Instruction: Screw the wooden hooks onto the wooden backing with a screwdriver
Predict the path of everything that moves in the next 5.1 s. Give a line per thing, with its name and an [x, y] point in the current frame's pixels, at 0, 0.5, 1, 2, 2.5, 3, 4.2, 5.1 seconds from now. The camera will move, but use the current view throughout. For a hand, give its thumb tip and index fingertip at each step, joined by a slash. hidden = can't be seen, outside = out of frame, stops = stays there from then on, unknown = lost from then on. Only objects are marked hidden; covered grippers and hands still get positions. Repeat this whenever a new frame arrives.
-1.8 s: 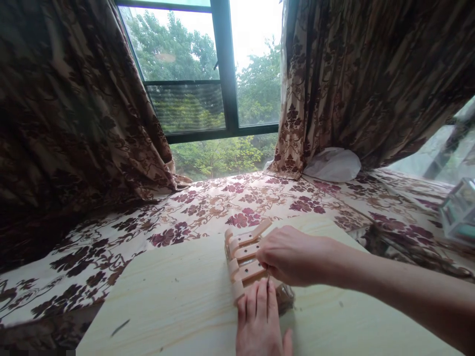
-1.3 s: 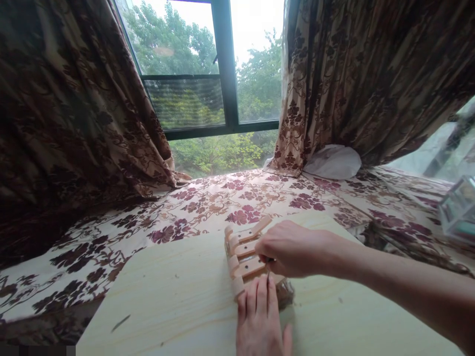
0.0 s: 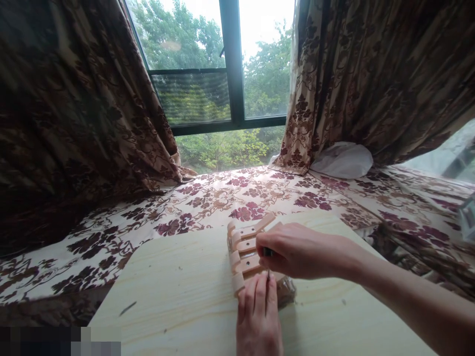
black-handled screwdriver: [267, 255] [266, 242] [267, 244] [266, 249] [266, 247] stops
left hand: [270, 303]/[273, 280] [262, 278]/[268, 266] [264, 279]/[269, 265] [260, 276]/[268, 266] [262, 276]/[269, 265] [273, 288]/[269, 267] [268, 286]/[269, 267] [266, 289]/[269, 267]
right hand: [268, 258]/[269, 261] [261, 238]/[263, 241] [261, 239]/[267, 242] [261, 250]/[266, 254] [259, 248]/[268, 253] [259, 247]/[266, 252] [261, 244]/[268, 248] [261, 242]/[270, 247]

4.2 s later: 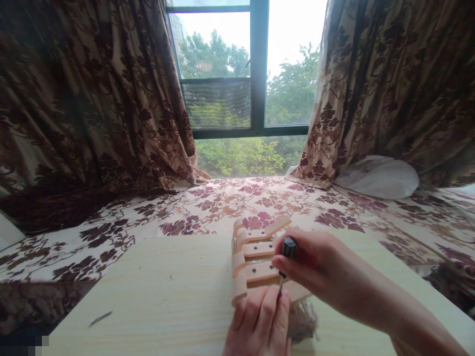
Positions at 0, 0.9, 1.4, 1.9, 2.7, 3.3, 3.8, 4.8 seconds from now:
right hand: [277, 260]/[288, 269] [277, 258]/[290, 268] [280, 262]/[288, 268] [277, 259]/[289, 269] [275, 261]/[285, 272] [276, 250]/[291, 263] [280, 247]/[290, 256] [281, 248]/[289, 254]

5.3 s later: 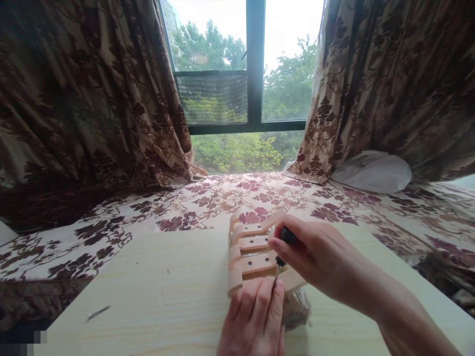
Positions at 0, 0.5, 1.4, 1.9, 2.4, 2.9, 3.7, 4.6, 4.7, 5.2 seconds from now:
right hand: [275, 244]/[281, 246] [275, 240]/[279, 242] [270, 228]/[290, 246] [271, 227]/[286, 244] [268, 229]/[283, 247] [270, 226]/[281, 242] [271, 248]/[286, 258] [272, 251]/[276, 251] [271, 255]/[280, 261] [261, 241]/[275, 252]

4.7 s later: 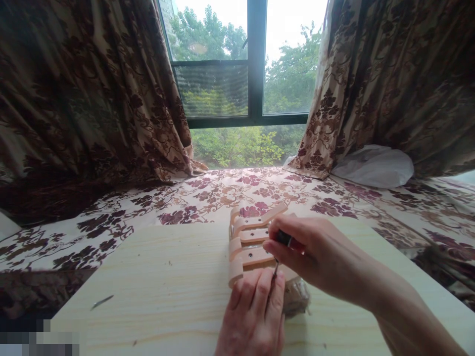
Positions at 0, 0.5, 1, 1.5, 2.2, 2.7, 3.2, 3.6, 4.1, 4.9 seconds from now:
black-handled screwdriver: [280, 250] [275, 245] [273, 242] [266, 242] [281, 244] [282, 247] [283, 249] [283, 244] [284, 247] [282, 243]
right hand: [271, 247]/[280, 252] [262, 233]/[276, 244] [260, 225]/[270, 237] [255, 234]/[261, 244] [271, 229]/[278, 238] [269, 236]/[284, 247] [272, 235]/[285, 247] [270, 226]/[287, 240] [272, 230]/[283, 241] [267, 221]/[284, 236]

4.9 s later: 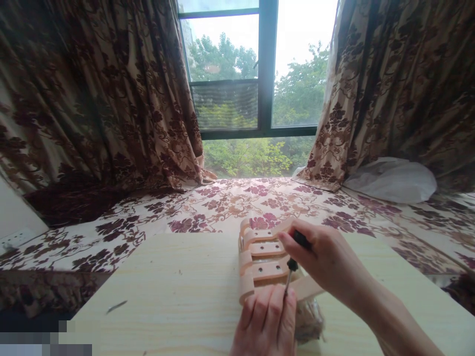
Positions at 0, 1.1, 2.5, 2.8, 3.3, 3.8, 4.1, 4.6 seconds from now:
right hand: [280, 235]/[297, 252] [283, 239]/[294, 252] [281, 248]/[301, 262] [284, 247]/[302, 259] [285, 245]/[296, 257] [286, 249]/[299, 261] [282, 234]/[300, 252] [284, 236]/[303, 254]

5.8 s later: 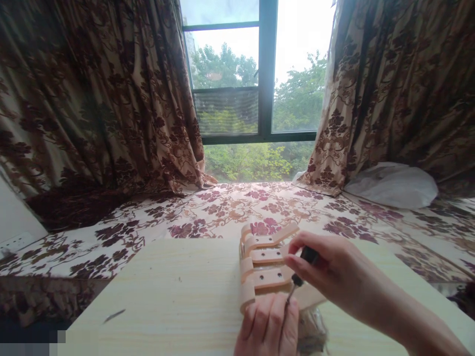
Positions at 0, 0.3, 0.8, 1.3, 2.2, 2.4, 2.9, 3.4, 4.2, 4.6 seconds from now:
black-handled screwdriver: [301, 272] [298, 264] [302, 266] [299, 265] [293, 267] [305, 284] [293, 289] [286, 290] [291, 275] [288, 270]
right hand: [287, 258]/[297, 269] [286, 242]/[303, 261] [289, 243]/[309, 263] [286, 244]/[304, 262] [281, 248]/[296, 265] [300, 288]/[304, 294] [304, 280]/[312, 299] [294, 272]/[304, 293] [299, 270]/[291, 277] [296, 281]/[290, 280]

